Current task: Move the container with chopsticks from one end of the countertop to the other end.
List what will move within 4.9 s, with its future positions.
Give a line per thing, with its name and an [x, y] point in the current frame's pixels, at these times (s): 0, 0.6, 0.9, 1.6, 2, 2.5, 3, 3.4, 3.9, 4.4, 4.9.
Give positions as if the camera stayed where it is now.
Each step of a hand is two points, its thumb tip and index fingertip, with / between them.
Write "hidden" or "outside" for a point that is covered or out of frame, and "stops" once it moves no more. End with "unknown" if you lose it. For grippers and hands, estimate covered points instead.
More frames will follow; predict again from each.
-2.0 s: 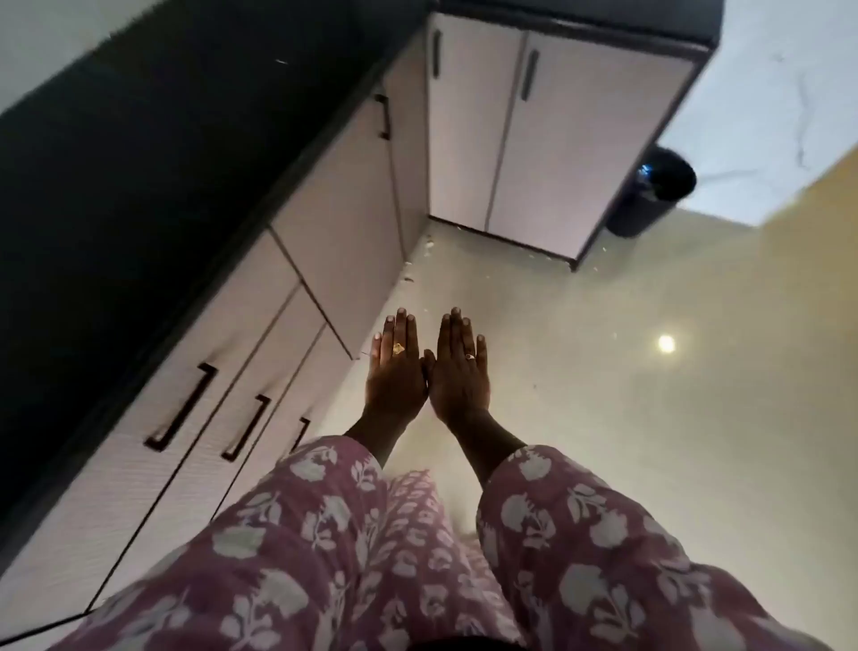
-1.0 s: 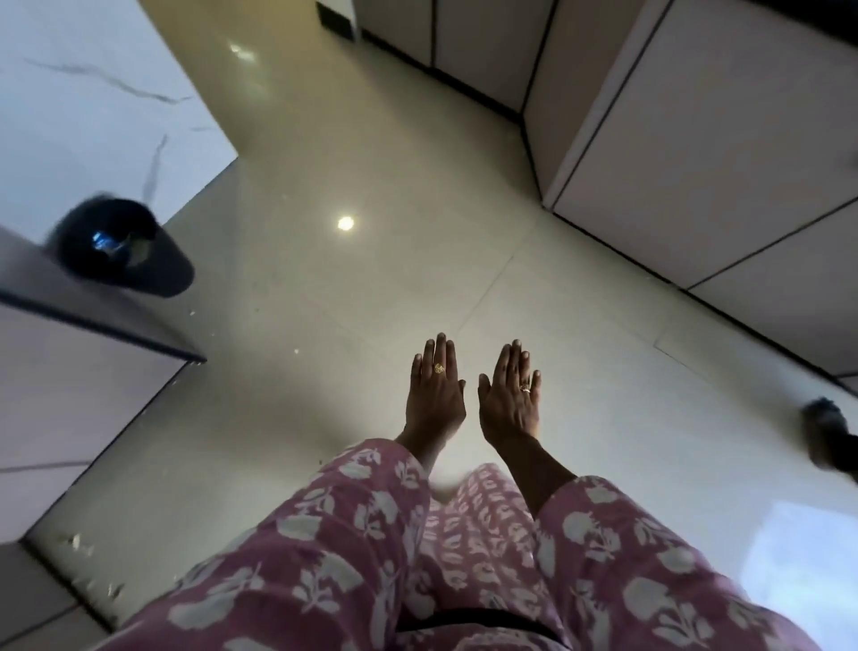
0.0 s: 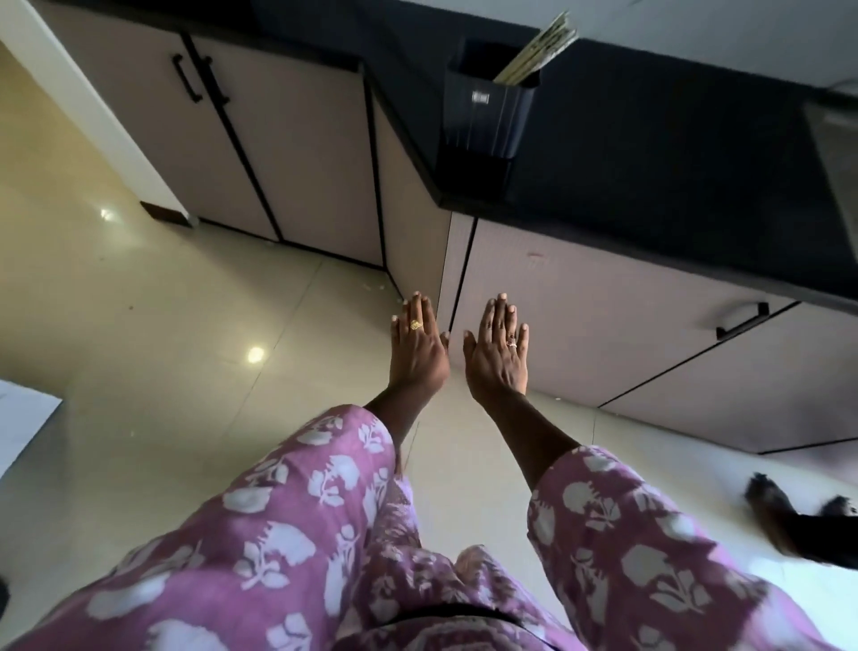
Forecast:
dark ribbed chopstick container: [488, 107] [488, 107] [492, 120] [488, 144] [478, 190] [421, 378] outside outside outside hidden hidden
left hand: [440, 330]/[418, 293] [438, 123]/[412, 120] [450, 51]/[433, 80] [452, 104]/[447, 118] [441, 173]/[435, 183] [386, 421]/[375, 403] outside outside outside unknown
right hand: [471, 332]/[496, 298] [497, 139]/[534, 129] [518, 89]/[548, 104] [520, 118]/[522, 134] [512, 188]/[512, 192] [456, 402]/[459, 395] outside outside unknown

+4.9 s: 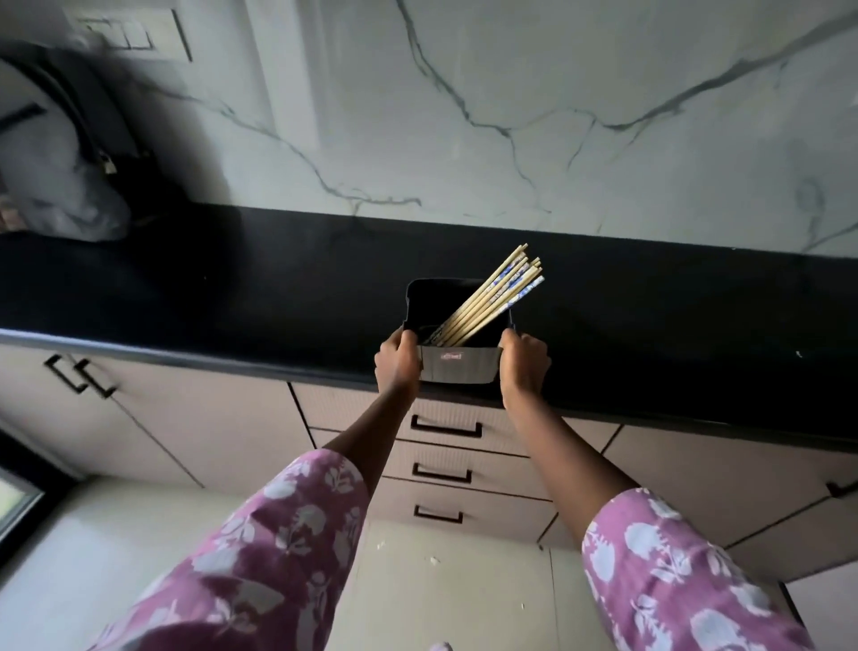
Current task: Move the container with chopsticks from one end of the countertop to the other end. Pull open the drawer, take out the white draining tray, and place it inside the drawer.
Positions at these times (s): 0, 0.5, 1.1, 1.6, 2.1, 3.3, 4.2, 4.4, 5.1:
dark ribbed chopstick container: [457, 338] [469, 289] [471, 277] stops
drawer with black handle: [446, 421] [446, 421] [446, 421] [446, 421] [447, 421] [440, 455] [431, 527] [428, 549] [433, 527]
left hand: [411, 334]/[426, 347] [431, 275]/[444, 287] [436, 252]/[441, 266] [432, 319]/[437, 332] [448, 417]/[448, 401] [422, 493]/[435, 481] [399, 613]/[387, 571] outside/[378, 579] [379, 541]/[360, 581]
right hand: [506, 336]/[494, 353] [511, 279]/[499, 292] [511, 265]/[501, 279] [481, 332]/[474, 338] [455, 479]/[462, 455] [453, 491]/[452, 493] [459, 619]/[441, 596] outside/[437, 637] [433, 588]/[441, 590]

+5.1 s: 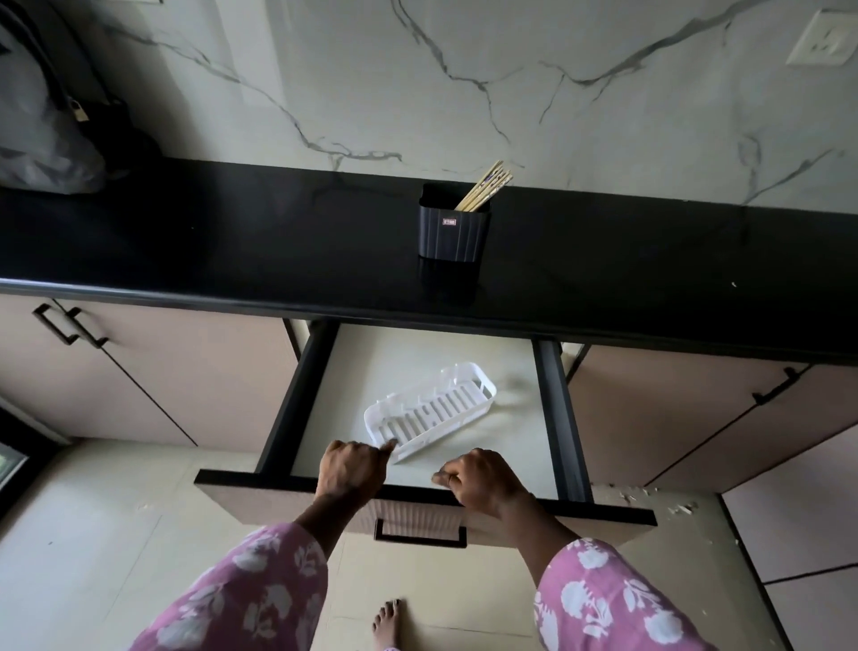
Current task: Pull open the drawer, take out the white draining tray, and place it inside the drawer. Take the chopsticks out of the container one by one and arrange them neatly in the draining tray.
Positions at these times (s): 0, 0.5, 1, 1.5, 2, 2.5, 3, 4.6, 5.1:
dark ribbed chopstick container: [452, 224] [452, 224] [452, 224] [452, 224] [452, 224] [451, 226] [461, 238] stops
left hand: [386, 438]/[370, 474] [392, 436]/[379, 450] [361, 424]/[367, 429] [357, 373]/[351, 372] [395, 301]/[377, 281] [396, 303]/[377, 279] [398, 301]/[378, 277] [432, 217]/[420, 237] [446, 153]/[455, 148]
right hand: [435, 471]/[441, 476] [483, 385]/[499, 374] [504, 409]/[501, 408] [494, 391]/[500, 390] [477, 238]/[484, 219] [478, 213]/[473, 214] [488, 228]/[481, 227] unknown

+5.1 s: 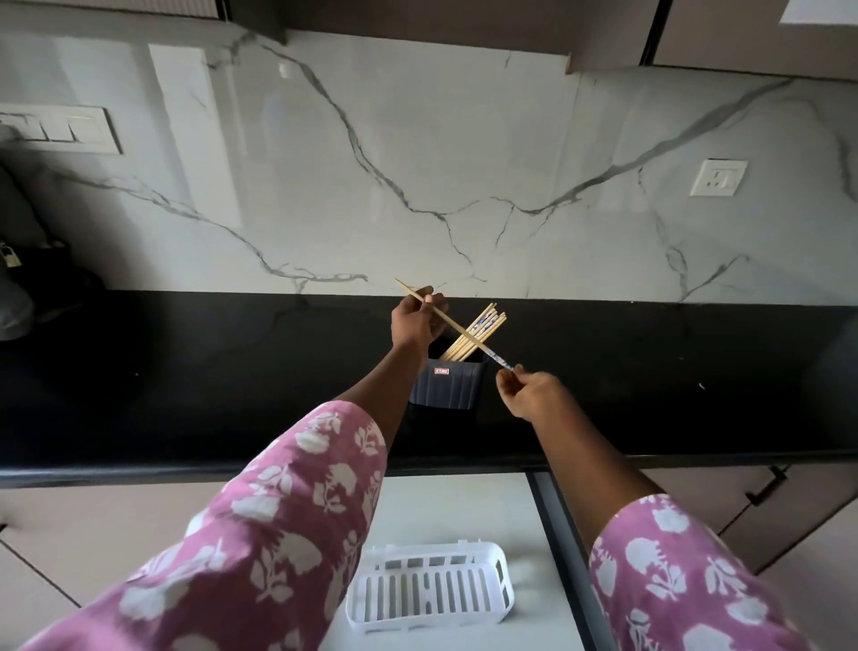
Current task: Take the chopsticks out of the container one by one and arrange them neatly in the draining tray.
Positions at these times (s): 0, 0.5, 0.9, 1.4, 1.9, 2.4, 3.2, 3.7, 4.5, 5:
wooden chopstick with blue pattern: [457, 326] [450, 362] [435, 415] [422, 557] [429, 580] stops
wooden chopstick with blue pattern: hidden hidden hidden hidden hidden hidden hidden [479, 340] [498, 295] [424, 438]
left hand: [429, 302]/[437, 296] [433, 329]/[444, 325] [402, 349]/[406, 367] [363, 436]/[346, 414] [371, 463]/[348, 413] stops
right hand: [512, 370]/[512, 368] [457, 368]/[463, 367] [429, 423]/[433, 416] [435, 553]/[430, 557] [436, 573]/[420, 580] [455, 625]/[437, 601] [484, 332]/[488, 328] [480, 333]/[493, 334] [520, 276]/[519, 279] [420, 408]/[420, 409]

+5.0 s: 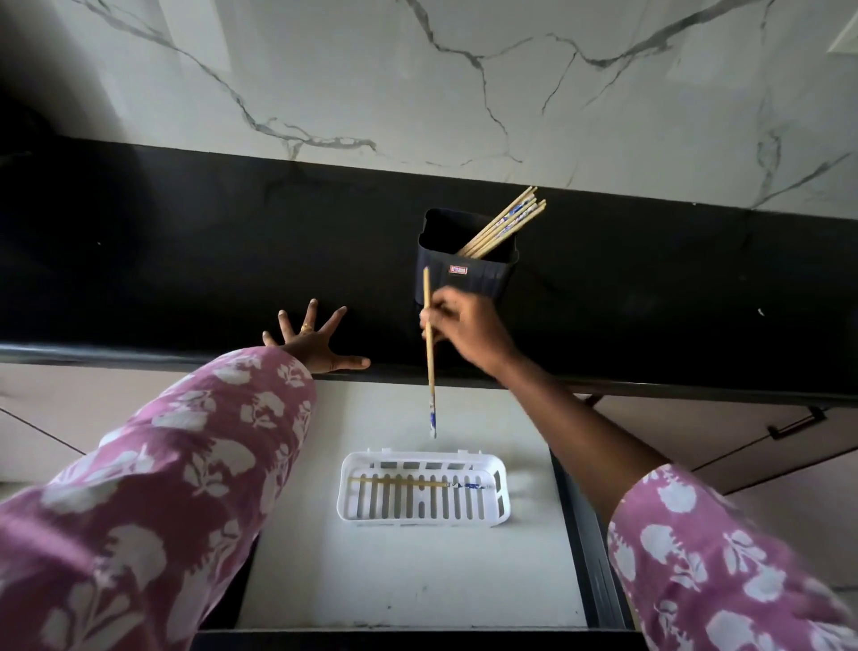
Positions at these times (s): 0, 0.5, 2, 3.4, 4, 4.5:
wooden chopstick with blue pattern: [430, 352] [418, 479] stops
wooden chopstick with blue pattern: hidden hidden hidden [535, 214] [450, 274] [416, 479]
right hand: [428, 314]/[428, 315] [389, 470]/[389, 476] [420, 384]/[416, 388] [570, 186]/[566, 195] [456, 223]/[455, 231] [381, 467]/[375, 472]

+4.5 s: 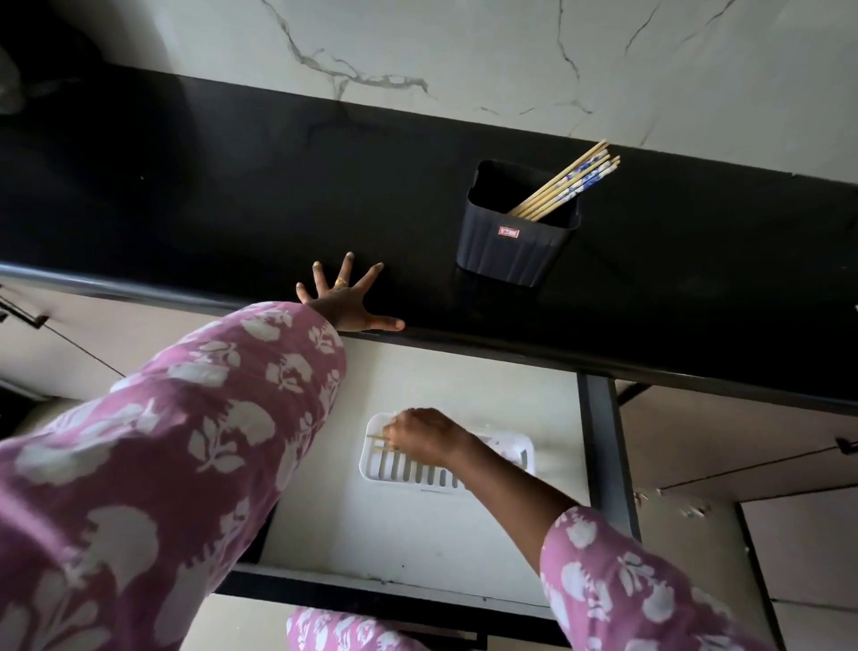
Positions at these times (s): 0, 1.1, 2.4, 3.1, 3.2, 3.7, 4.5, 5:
wooden chopstick with blue pattern: [440, 448] [447, 484] stops
wooden chopstick with blue pattern: hidden hidden [562, 198] [588, 150] [596, 137] [502, 161] [472, 243] [457, 341]
left hand: [404, 330]/[380, 266] [401, 331]/[379, 267] [403, 330]/[379, 267] [391, 280]/[356, 257] [396, 261]/[368, 242] [455, 117]/[457, 108] [465, 165]/[479, 168] [407, 244]/[398, 251]
right hand: [405, 433]/[399, 437] [443, 465]/[432, 456] [585, 166]/[596, 181] [669, 100]/[659, 109] [688, 88]/[674, 98] [593, 200]/[584, 203] [472, 253]/[476, 247] [457, 351]/[456, 345]

